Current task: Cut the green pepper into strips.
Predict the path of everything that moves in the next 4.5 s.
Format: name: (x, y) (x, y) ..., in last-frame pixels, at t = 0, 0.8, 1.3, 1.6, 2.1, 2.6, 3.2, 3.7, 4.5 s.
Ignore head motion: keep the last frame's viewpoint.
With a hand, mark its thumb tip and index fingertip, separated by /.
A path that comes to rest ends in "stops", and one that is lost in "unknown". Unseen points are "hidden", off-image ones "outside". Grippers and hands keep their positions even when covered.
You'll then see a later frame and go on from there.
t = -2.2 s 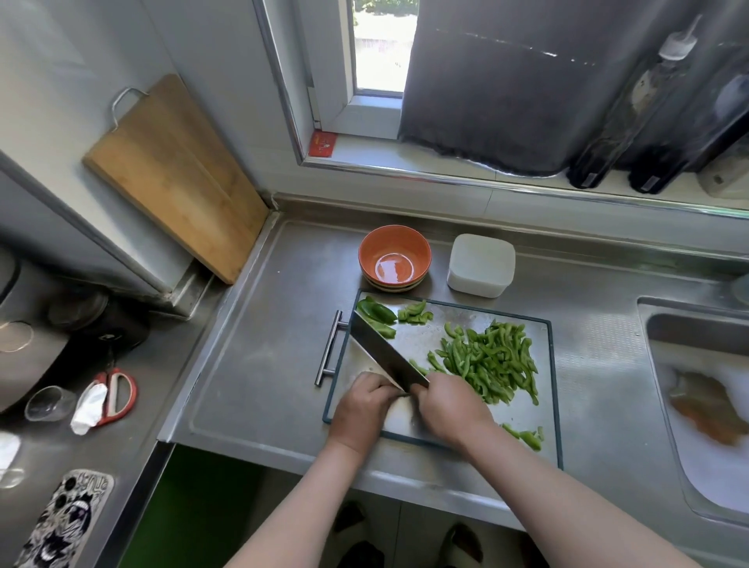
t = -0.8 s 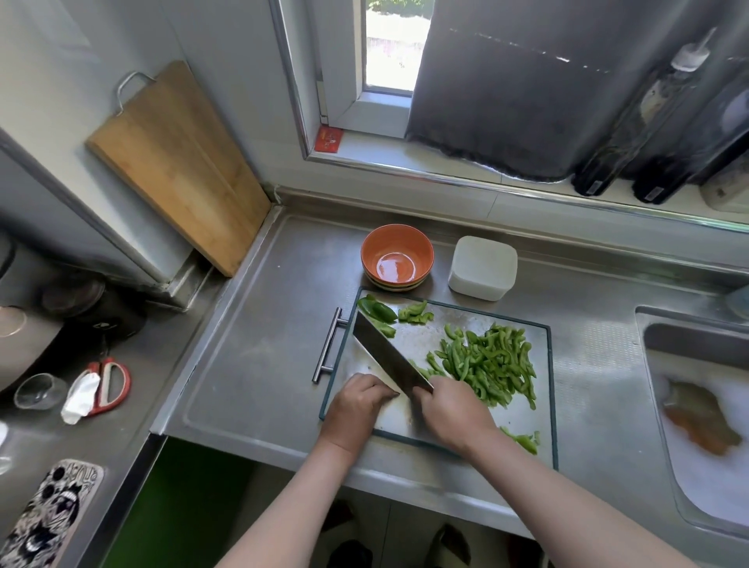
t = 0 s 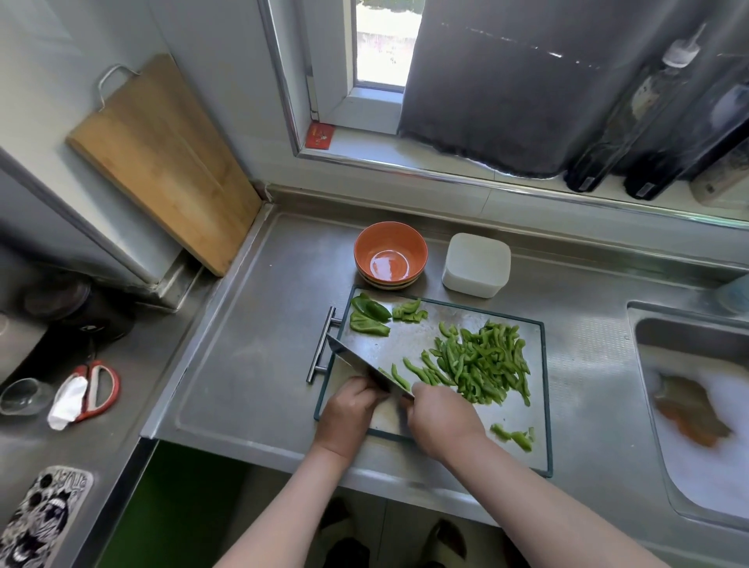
steel kitchen knife: (379, 376) (382, 388) (372, 375) (394, 369) (484, 357) (486, 377) (503, 366) (449, 345) (458, 330)
left hand: (381, 400)/(384, 399) (375, 391)/(376, 394) (374, 401)/(375, 398) (373, 393)/(373, 392) (408, 365)/(419, 351) (489, 353)/(483, 343) (365, 310)/(384, 300) (384, 363)/(398, 363) (415, 331)/(415, 323)
right hand: (416, 402)/(418, 408) (413, 403)/(425, 416) (406, 401)/(412, 409) (417, 388)/(426, 404) (525, 376)/(528, 371) (530, 373)/(521, 365) (528, 377)/(527, 372) (488, 379)/(491, 377) (475, 364)/(483, 371)

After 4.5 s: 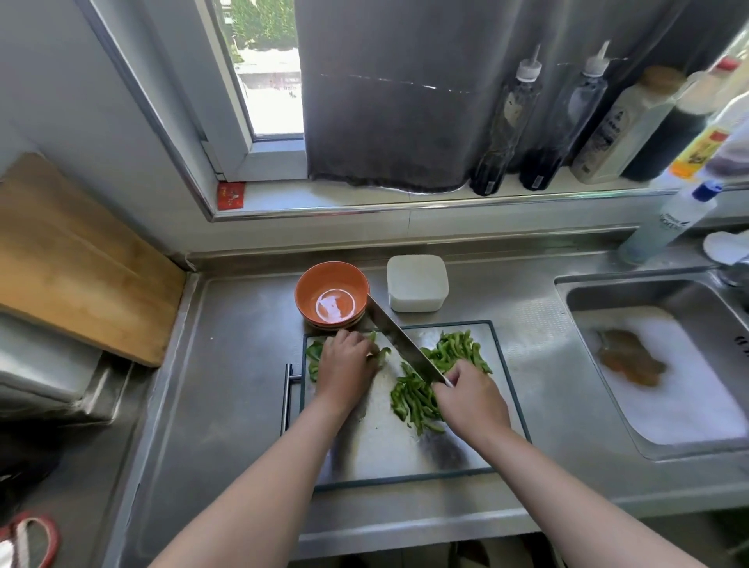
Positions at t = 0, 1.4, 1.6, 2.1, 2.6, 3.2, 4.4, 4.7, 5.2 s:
steel kitchen knife: (415, 355) (390, 412) (384, 416) (380, 426) (369, 422) (371, 423) (427, 358) (429, 345) (420, 350)
small green pepper piece: (371, 343) (365, 422) (358, 423) (365, 426) (366, 427) (365, 428) (381, 393) hidden hidden
left hand: (377, 365)/(374, 357) (359, 425)/(359, 429) (353, 449)/(357, 443) (360, 434)/(364, 427) (356, 430)/(361, 426) (356, 430)/(361, 426) (386, 401)/(375, 382) (371, 376)/(382, 359) (368, 369)/(378, 354)
right hand: (440, 384)/(448, 389) (417, 422)/(416, 438) (410, 427)/(410, 442) (408, 432)/(411, 453) (403, 430)/(416, 456) (408, 432)/(416, 454) (454, 370)/(468, 393) (455, 355)/(464, 379) (444, 363)/(444, 380)

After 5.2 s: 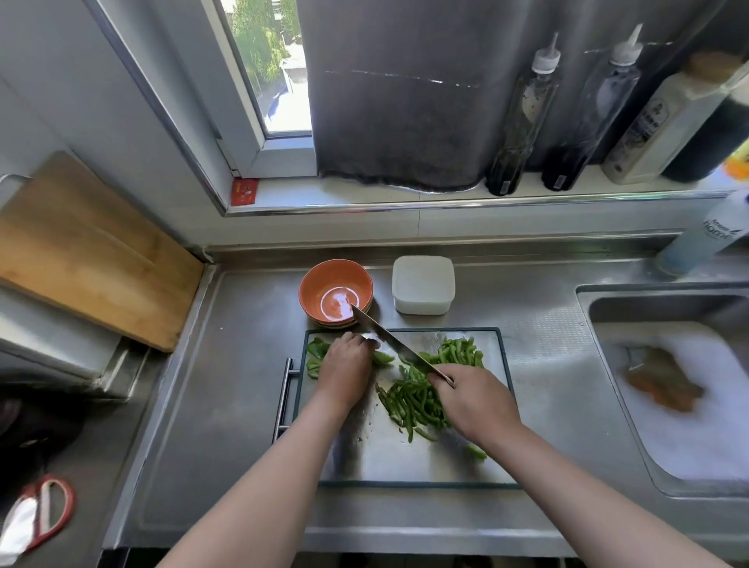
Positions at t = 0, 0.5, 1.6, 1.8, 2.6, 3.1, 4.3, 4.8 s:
steel kitchen knife: (412, 356) (358, 408) (345, 436) (351, 433) (345, 422) (329, 402) (353, 407) (339, 417)
small green pepper wedge: (380, 357) (339, 433) (333, 420) (339, 417) (339, 413) hidden (351, 425) (345, 418)
left hand: (363, 370)/(374, 356) (322, 433)/(334, 419) (334, 435)/(346, 427) (337, 431)/(347, 422) (340, 431)/(348, 416) (338, 422)/(345, 421) (336, 425)/(343, 422) (336, 429)/(343, 424)
right hand: (435, 371)/(435, 390) (383, 417)/(397, 440) (377, 450)/(376, 449) (378, 447)/(378, 449) (381, 438)/(379, 449) (358, 416)/(363, 431) (380, 424)/(387, 444) (370, 433)/(381, 452)

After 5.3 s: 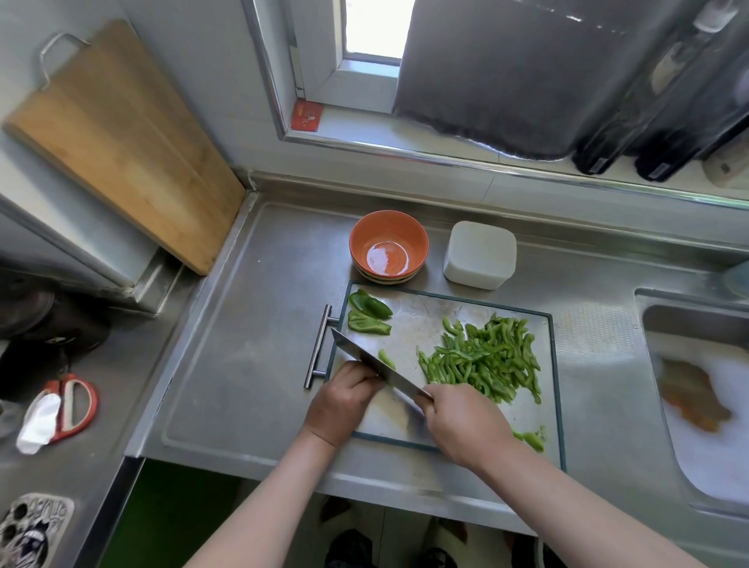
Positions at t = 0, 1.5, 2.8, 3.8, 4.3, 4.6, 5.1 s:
steel kitchen knife: (391, 376) (440, 345) (421, 334) (391, 388) (396, 390) (386, 378) (383, 375)
small green pepper wedge: (384, 370) (404, 361) hidden hidden hidden hidden hidden
long light green pepper piece: (369, 324) (369, 324) (376, 338) (384, 385) (386, 385) (389, 389) (388, 391)
left hand: (376, 383)/(382, 381) (379, 370)/(371, 366) (369, 344)/(372, 333) (366, 391)/(386, 385) (370, 388)/(386, 382) (378, 384)/(379, 384) (376, 386)/(381, 386)
right hand: (424, 395)/(429, 416) (465, 369)/(478, 401) (451, 355)/(461, 382) (424, 409)/(429, 419) (431, 413)/(433, 426) (429, 408)/(420, 415) (415, 391)/(420, 413)

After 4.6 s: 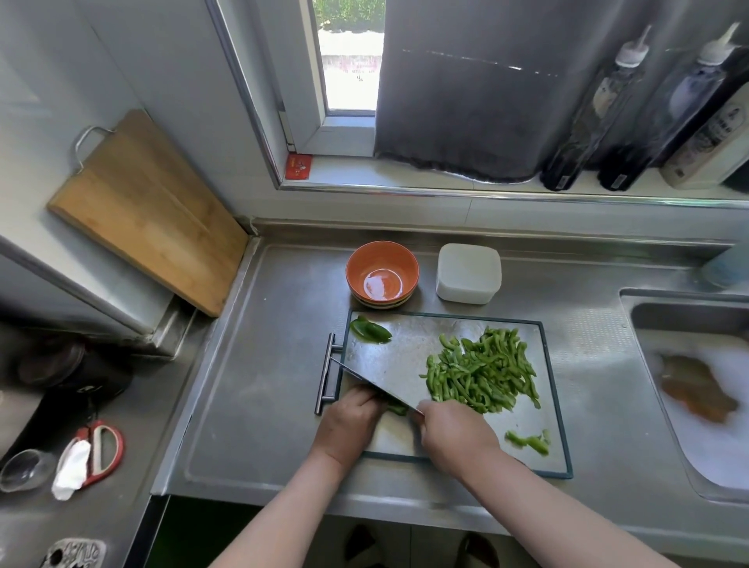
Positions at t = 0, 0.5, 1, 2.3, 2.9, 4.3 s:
steel kitchen knife: (390, 396) (386, 392) (402, 401) (398, 402) (374, 385) (388, 400)
right hand: (432, 421)/(425, 429) (417, 405)/(424, 426) (438, 416)/(441, 436) (429, 416)/(437, 435) (403, 399)/(411, 417) (424, 423)/(425, 438)

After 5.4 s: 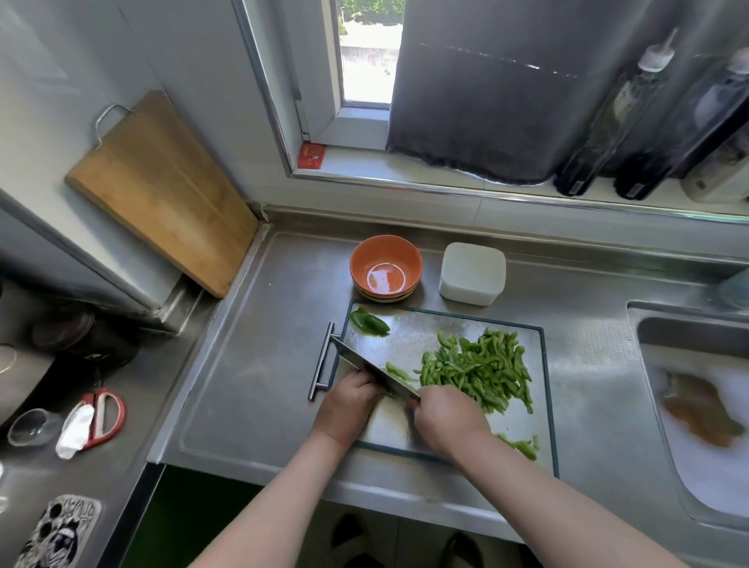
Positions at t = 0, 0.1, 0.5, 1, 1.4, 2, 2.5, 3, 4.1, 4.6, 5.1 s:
steel kitchen knife: (384, 378) (381, 371) (428, 354) (438, 323) (416, 335) (394, 373) (399, 386) (388, 390) (375, 368) (394, 395) (371, 371)
long light green pepper piece: (391, 385) (393, 381) (401, 373) hidden hidden hidden hidden hidden hidden hidden hidden
dark green pepper piece: (370, 322) (370, 322) (370, 322) (380, 326) (363, 349) (364, 387) (373, 394) (384, 397) stops
left hand: (382, 392)/(383, 393) (381, 392)/(381, 394) (392, 381)/(392, 375) (371, 332)/(386, 314) (370, 367)/(364, 355) (365, 416)/(363, 391) (363, 406)/(370, 390) (371, 397)/(380, 394) stops
right hand: (425, 407)/(423, 419) (422, 398)/(421, 411) (450, 377)/(460, 403) (457, 347)/(466, 373) (436, 356)/(448, 382) (417, 390)/(429, 419) (423, 404)/(434, 432) (421, 409)/(427, 427) (400, 386)/(406, 403) (424, 414)/(429, 436) (398, 391)/(404, 406)

